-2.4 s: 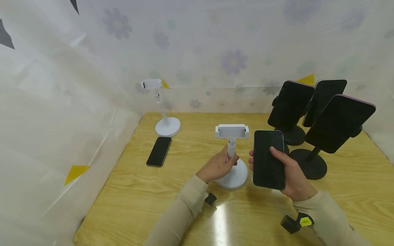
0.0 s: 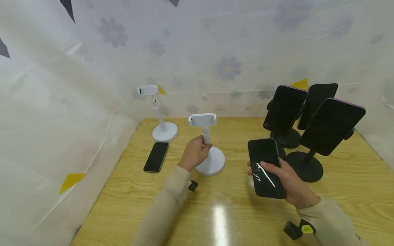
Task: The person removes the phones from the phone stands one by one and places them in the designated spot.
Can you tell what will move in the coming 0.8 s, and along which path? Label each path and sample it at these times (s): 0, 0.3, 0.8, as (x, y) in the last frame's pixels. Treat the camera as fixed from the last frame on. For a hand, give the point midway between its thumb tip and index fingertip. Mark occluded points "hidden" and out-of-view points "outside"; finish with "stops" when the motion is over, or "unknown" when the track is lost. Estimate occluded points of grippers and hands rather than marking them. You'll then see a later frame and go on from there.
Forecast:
white phone stand: (207, 143) (200, 133) (194, 126)
left hand: (212, 144) (204, 136) (197, 127)

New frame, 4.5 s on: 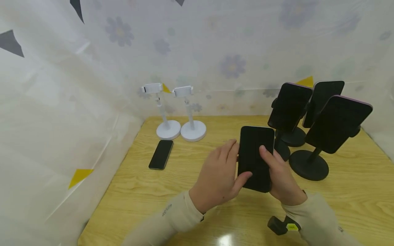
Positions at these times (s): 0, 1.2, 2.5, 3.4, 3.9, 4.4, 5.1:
black smartphone: (255, 159) (243, 151) (235, 157) (207, 158) (191, 158) (190, 158) (190, 155)
left hand: (247, 158) (249, 160) (241, 143) (212, 146) (197, 147) (194, 148) (193, 145)
right hand: (257, 146) (248, 141) (240, 153) (242, 158) (246, 160) (251, 161) (255, 162)

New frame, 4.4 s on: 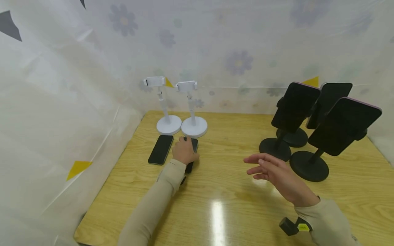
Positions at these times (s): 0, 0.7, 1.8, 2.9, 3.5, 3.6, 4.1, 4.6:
left hand: (195, 145) (194, 142) (195, 142) (211, 141) (212, 146) (213, 147) (212, 147) (217, 151)
right hand: (254, 160) (259, 161) (262, 161) (284, 143) (286, 132) (288, 130) (285, 121) (282, 128)

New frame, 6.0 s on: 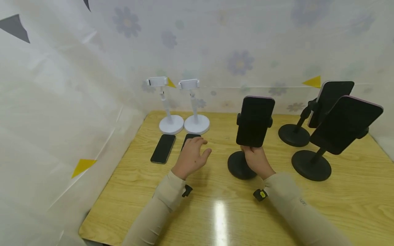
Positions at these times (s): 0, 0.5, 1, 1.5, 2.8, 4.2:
black phone stand: (246, 150) (235, 154) (233, 157) (233, 157) (234, 158) (232, 162)
pink-edged smartphone: (255, 122) (241, 128) (238, 131) stops
left hand: (211, 146) (213, 146) (217, 145) (215, 142) (230, 126) (228, 123)
right hand: (245, 144) (232, 150) (229, 154) (233, 152) (252, 123) (248, 121)

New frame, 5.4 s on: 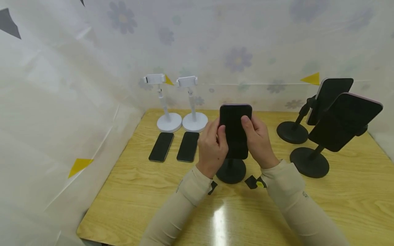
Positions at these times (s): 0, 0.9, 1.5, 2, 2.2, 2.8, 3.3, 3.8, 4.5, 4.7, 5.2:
left hand: (226, 122) (223, 118) (225, 122) (226, 122) (226, 122) (225, 122) (225, 121) (223, 123) (233, 130) (233, 130) (226, 129)
right hand: (240, 116) (233, 120) (236, 119) (237, 118) (237, 119) (236, 120) (237, 120) (235, 121) (235, 122) (235, 123) (241, 120)

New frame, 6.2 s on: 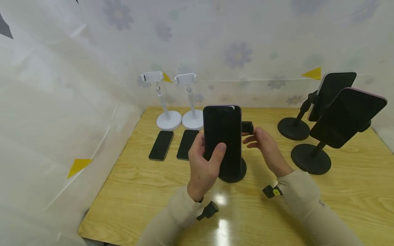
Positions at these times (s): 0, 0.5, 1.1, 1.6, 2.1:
black phone stand: (243, 159) (239, 153) (234, 147) (234, 147) (231, 141)
pink-edged smartphone: (222, 141) (217, 139) (211, 136) (212, 138) (199, 138)
left hand: (223, 139) (219, 138) (213, 136) (213, 137) (201, 138)
right hand: (250, 131) (232, 145) (231, 148) (231, 147) (228, 140)

